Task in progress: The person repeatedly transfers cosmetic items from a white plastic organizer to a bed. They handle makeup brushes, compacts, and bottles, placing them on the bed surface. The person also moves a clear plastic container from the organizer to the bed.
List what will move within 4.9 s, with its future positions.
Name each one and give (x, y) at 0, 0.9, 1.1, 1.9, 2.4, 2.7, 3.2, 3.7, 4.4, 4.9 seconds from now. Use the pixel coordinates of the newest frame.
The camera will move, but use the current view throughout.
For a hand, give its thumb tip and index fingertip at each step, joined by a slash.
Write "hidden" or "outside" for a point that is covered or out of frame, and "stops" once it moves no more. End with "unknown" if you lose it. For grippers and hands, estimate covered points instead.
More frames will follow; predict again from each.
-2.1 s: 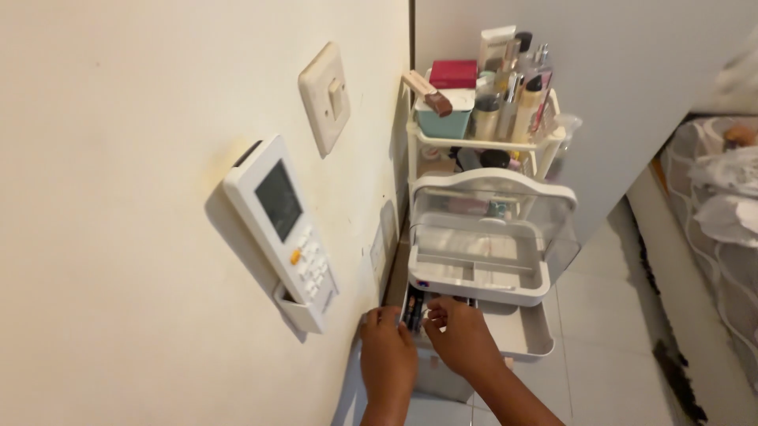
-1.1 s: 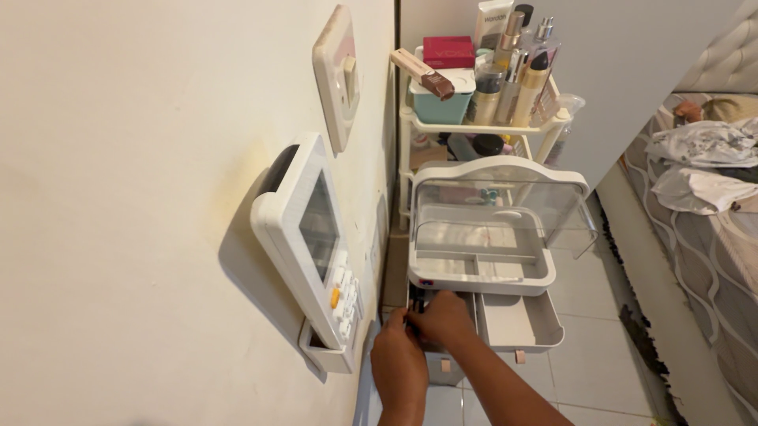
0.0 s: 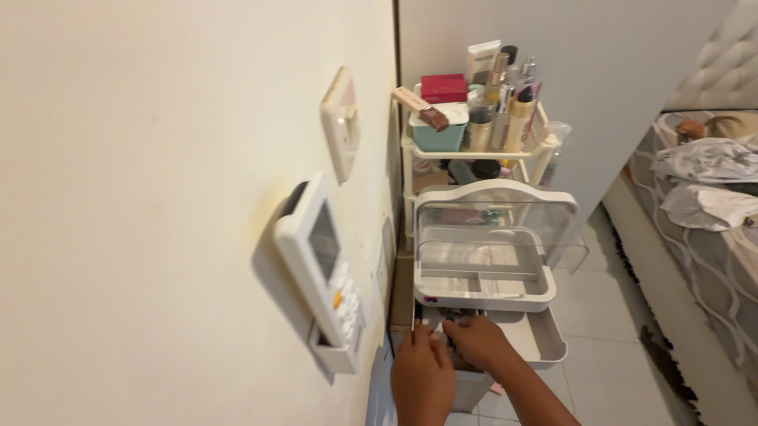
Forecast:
black makeup pen with clear cap: hidden hidden hidden (592, 326) outside outside outside outside outside outside
black makeup pen with clear cap: hidden (467, 357) (464, 360) (662, 353) outside outside outside outside outside hidden
left hand: (434, 341)/(429, 333) (415, 353)/(420, 355) (420, 346)/(415, 347) (583, 337)/(576, 354) outside outside outside outside outside outside
right hand: (444, 325)/(455, 342) (462, 355)/(466, 372) (460, 356)/(465, 374) (629, 350)/(631, 379) outside outside outside outside outside outside

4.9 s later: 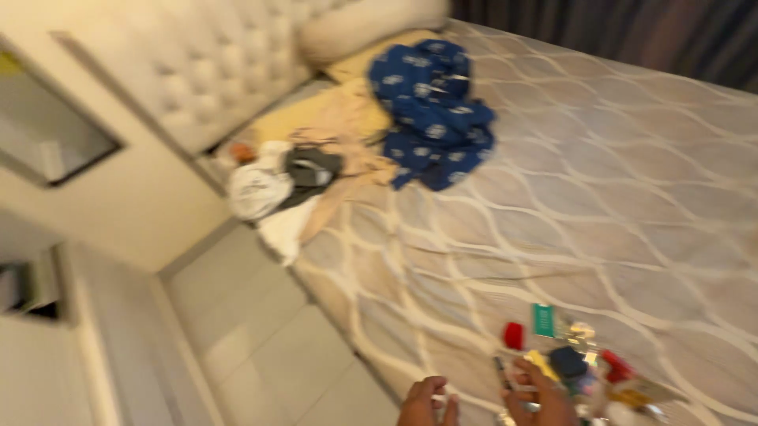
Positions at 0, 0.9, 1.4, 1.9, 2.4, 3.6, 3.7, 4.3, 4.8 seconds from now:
left hand: (452, 400)/(441, 382) outside unknown
right hand: (507, 394)/(517, 366) outside outside outside outside outside outside outside outside

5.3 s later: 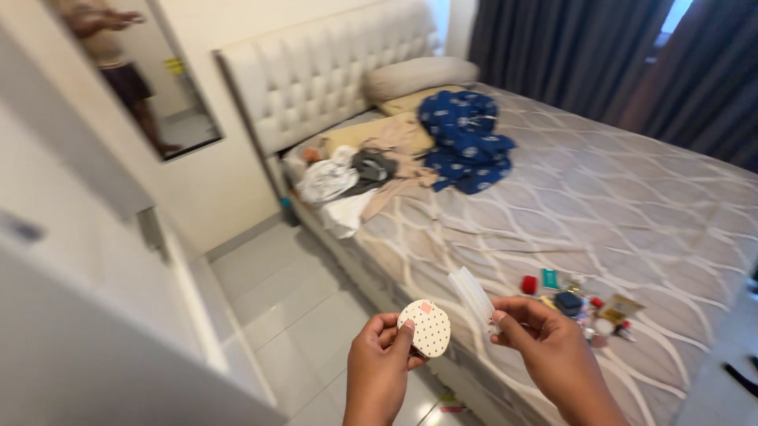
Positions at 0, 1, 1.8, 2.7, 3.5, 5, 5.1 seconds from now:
round polka-dot powder puff: (424, 329) (528, 318) (544, 330) stops
slim translucent plastic case: (475, 301) (548, 343) hidden hidden hidden hidden hidden
left hand: (408, 316)/(412, 320) (513, 326)/(507, 327) (496, 305)/(486, 300) (384, 329)/(370, 331) outside outside outside
right hand: (498, 313)/(492, 310) (553, 351)/(558, 352) (534, 323)/(542, 315) (426, 310)/(425, 279) outside outside outside

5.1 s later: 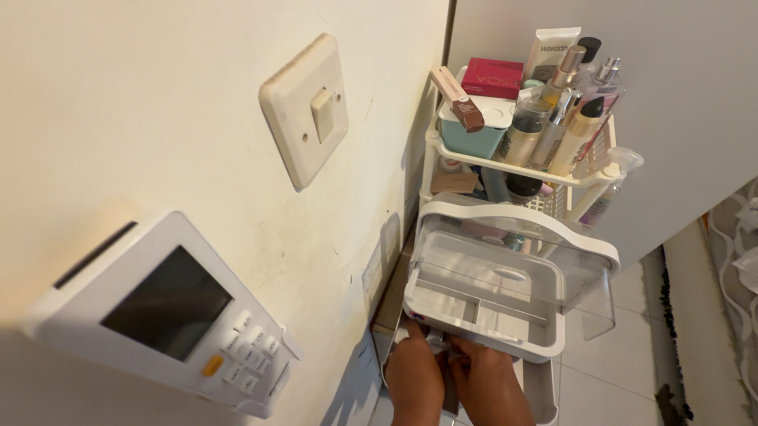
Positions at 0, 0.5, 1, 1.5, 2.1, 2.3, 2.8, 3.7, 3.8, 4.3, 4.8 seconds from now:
round clear container with pink contents: (435, 340) (435, 347) (465, 345) (684, 387) outside outside outside outside outside outside hidden
left hand: (436, 353)/(412, 331) (432, 355)/(414, 343) (458, 338)/(443, 346) (659, 374)/(643, 384) outside outside outside outside outside outside outside
right hand: (453, 360)/(450, 336) (452, 363)/(450, 340) (480, 357)/(480, 344) (710, 398)/(688, 381) outside outside outside outside outside outside outside

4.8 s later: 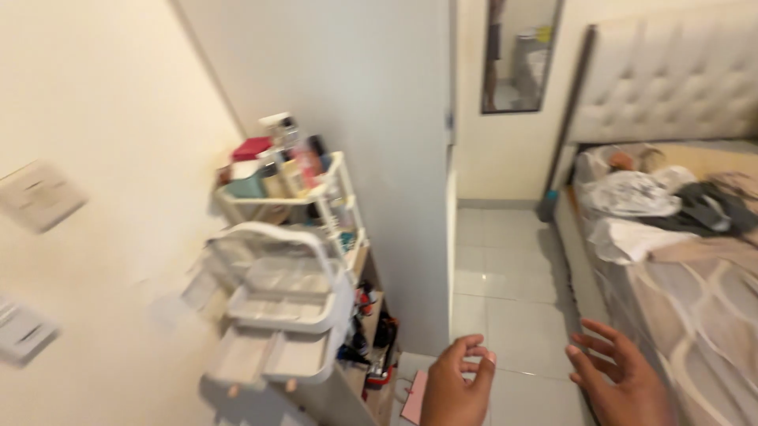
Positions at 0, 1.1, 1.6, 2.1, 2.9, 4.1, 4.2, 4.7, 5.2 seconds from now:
small white paper piece: hidden hidden hidden hidden hidden (331, 341) (351, 342) (516, 392) outside
left hand: (494, 356)/(482, 339) (224, 372)/(229, 369) (251, 368)/(255, 359) (246, 352)/(253, 345) (235, 343)/(242, 340) (319, 334)/(328, 333) (339, 332)/(348, 334) (501, 375)/(510, 377) outside
right hand: (573, 352)/(585, 326) (307, 369)/(321, 350) (281, 378)/(292, 352) (280, 375)/(285, 364) (280, 366)/(285, 366) (340, 344)/(347, 336) (360, 343)/(368, 337) (534, 398)/(541, 388) outside

